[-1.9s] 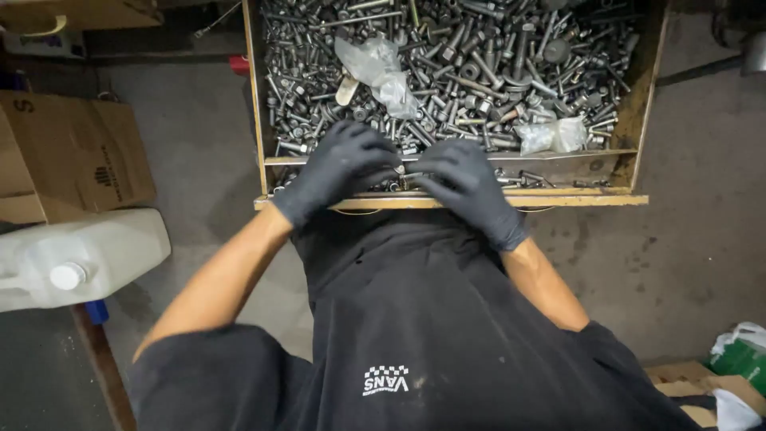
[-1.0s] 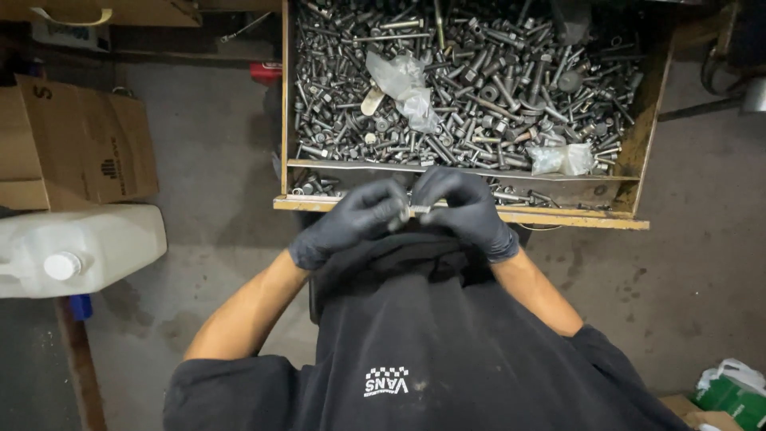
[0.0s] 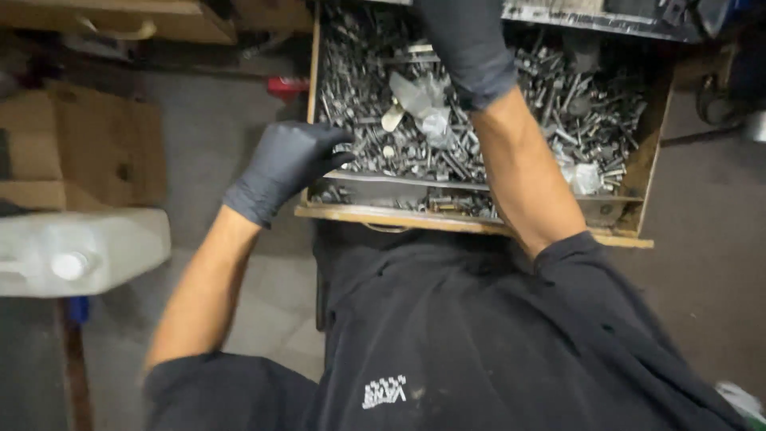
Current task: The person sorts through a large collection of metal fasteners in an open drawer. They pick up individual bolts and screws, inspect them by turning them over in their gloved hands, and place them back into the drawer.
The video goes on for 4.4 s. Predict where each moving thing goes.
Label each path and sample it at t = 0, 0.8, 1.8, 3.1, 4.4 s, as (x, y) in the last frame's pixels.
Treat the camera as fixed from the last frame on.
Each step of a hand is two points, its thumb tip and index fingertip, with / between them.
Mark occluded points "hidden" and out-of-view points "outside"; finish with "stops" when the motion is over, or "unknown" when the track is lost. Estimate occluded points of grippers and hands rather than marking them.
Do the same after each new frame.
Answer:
small steel bolt: hidden hidden hidden (461, 183) (481, 127)
small steel nut: hidden hidden hidden (439, 187) (451, 95)
left hand: (346, 157)/(345, 142) (403, 173)/(399, 179) (425, 176)/(421, 184) (439, 180)/(456, 178) (465, 113)/(458, 78)
right hand: (382, 8)/(399, 2) (477, 152)/(475, 141) (467, 166)/(464, 157) (468, 178)/(467, 165) (485, 134)/(499, 123)

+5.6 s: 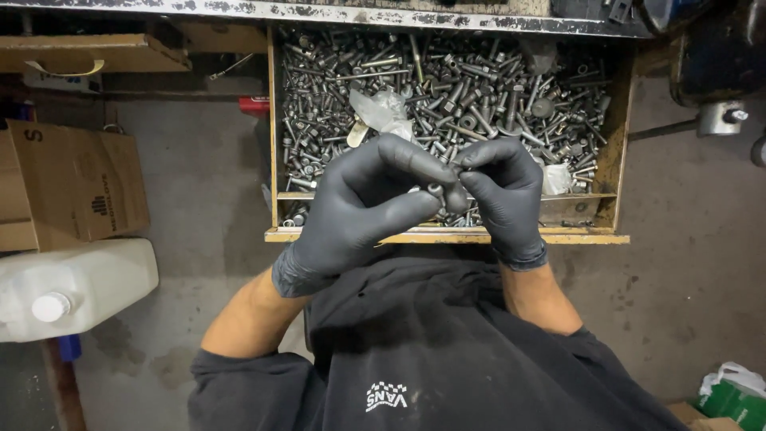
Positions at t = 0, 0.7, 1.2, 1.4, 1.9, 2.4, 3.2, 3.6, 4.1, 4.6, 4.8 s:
small steel bolt: (457, 170) (364, 158) (326, 158) (342, 147) (377, 148) (357, 157) (372, 178) (366, 174) (366, 153) (407, 141) (384, 164)
small steel nut: (434, 189) (352, 159) hidden hidden hidden hidden hidden hidden hidden hidden hidden
left hand: (439, 200)/(443, 180) (357, 165)/(346, 136) (327, 165)/(314, 110) (214, 37)/(200, 32) (168, 0)/outside (324, 140)/(322, 121) (366, 183)/(361, 160) (354, 178)/(347, 164) outside outside (360, 142)/(358, 119)
right hand: (460, 172)/(473, 163) (375, 167)/(374, 147) (333, 165)/(324, 150) (342, 155)/(339, 139) (376, 154)/(377, 137) (358, 166)/(364, 147) (375, 179)/(381, 168) (369, 170)/(373, 155) (371, 157)/(375, 144) (404, 148)/(410, 133) (387, 165)/(389, 149)

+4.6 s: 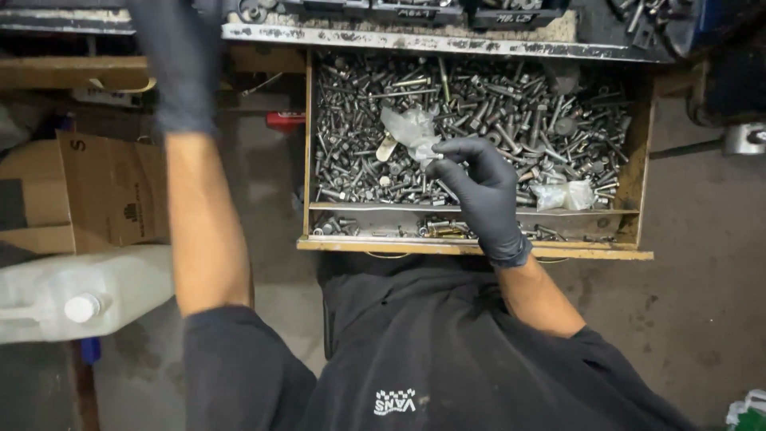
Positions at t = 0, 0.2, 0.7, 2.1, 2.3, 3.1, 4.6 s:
small steel bolt: (434, 157) (413, 178) hidden hidden hidden hidden hidden
left hand: (282, 29)/(273, 4) (391, 158)/(390, 137) (379, 224)/(383, 219) (378, 220)/(368, 182) (377, 227)/(383, 203) (424, 231)/(415, 224) (478, 283)/(468, 264)
right hand: (431, 164)/(437, 150) (415, 180)/(418, 165) (386, 217)/(383, 209) (349, 31)/(333, 27) (389, 35)/(394, 44) (484, 173)/(481, 167) (463, 274)/(466, 255)

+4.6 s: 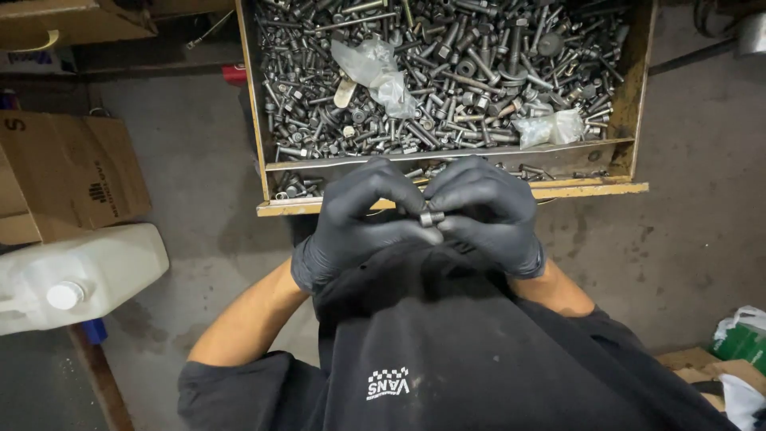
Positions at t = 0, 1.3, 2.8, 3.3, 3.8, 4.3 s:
small silver screw: hidden hidden hidden hidden (443, 192) (452, 223)
left hand: (442, 234)/(430, 214) (387, 167)/(412, 164) (294, 189)/(284, 169) (397, 173)/(398, 173) (440, 193)/(437, 182) (445, 236)/(448, 212)
right hand: (431, 224)/(433, 203) (562, 30)/(553, 13) (476, 136)/(468, 112) (490, 134)/(478, 116) (441, 197)/(440, 179) (449, 236)/(454, 218)

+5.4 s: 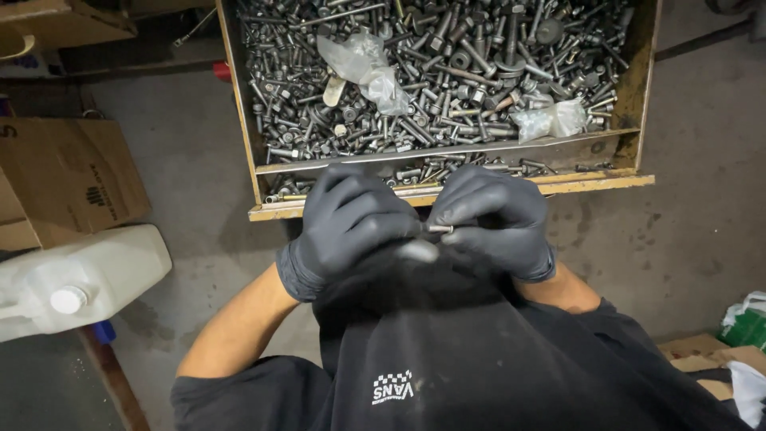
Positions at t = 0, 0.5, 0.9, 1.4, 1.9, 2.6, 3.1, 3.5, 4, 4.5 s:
small silver screw: (440, 229) (415, 212) hidden hidden hidden hidden hidden hidden hidden hidden
left hand: (424, 255)/(420, 225) (396, 228)/(394, 217) (338, 179)/(339, 183) (392, 182)/(389, 184) (365, 188)/(361, 186) (372, 186)/(356, 182) (343, 184)/(332, 183) (372, 184)/(355, 181) (369, 184)/(358, 188) (384, 180)/(380, 186)
right hand: (434, 239)/(437, 217) (413, 225)/(411, 198) (467, 121)/(453, 108) (456, 124)/(446, 107) (461, 131)/(450, 118) (392, 232)/(377, 188) (423, 208)/(424, 195) (389, 237)/(374, 196) (432, 218)/(432, 195) (424, 184)/(418, 176)

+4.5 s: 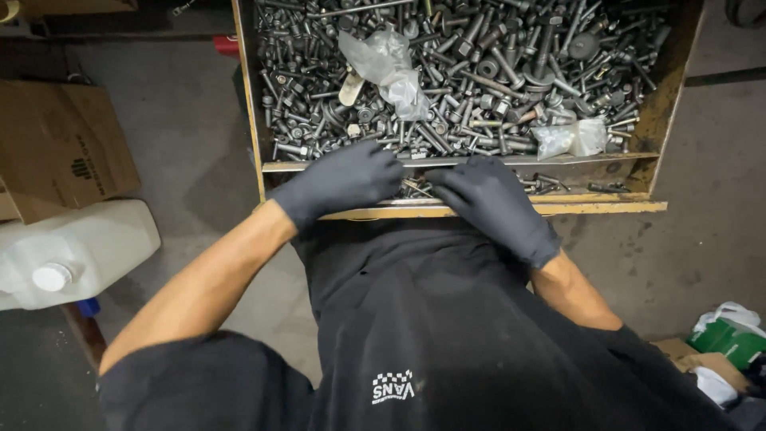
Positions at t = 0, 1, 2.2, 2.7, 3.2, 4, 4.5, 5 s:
dark screw with washer: hidden hidden hidden hidden (460, 228) (474, 261) (494, 263) (459, 235)
left hand: (395, 181)/(390, 187) (374, 187)/(374, 194) (418, 181)/(399, 174) (445, 217)/(416, 212) (459, 241)/(457, 212) (468, 274)/(453, 252) (491, 277)/(494, 264) (446, 252)/(444, 237)
right hand: (436, 189)/(430, 181) (446, 185)/(450, 179) (449, 190)/(444, 179) (437, 221)/(441, 207) (458, 228)/(454, 216) (474, 263)/(475, 243) (510, 259)/(491, 238) (485, 227)/(472, 211)

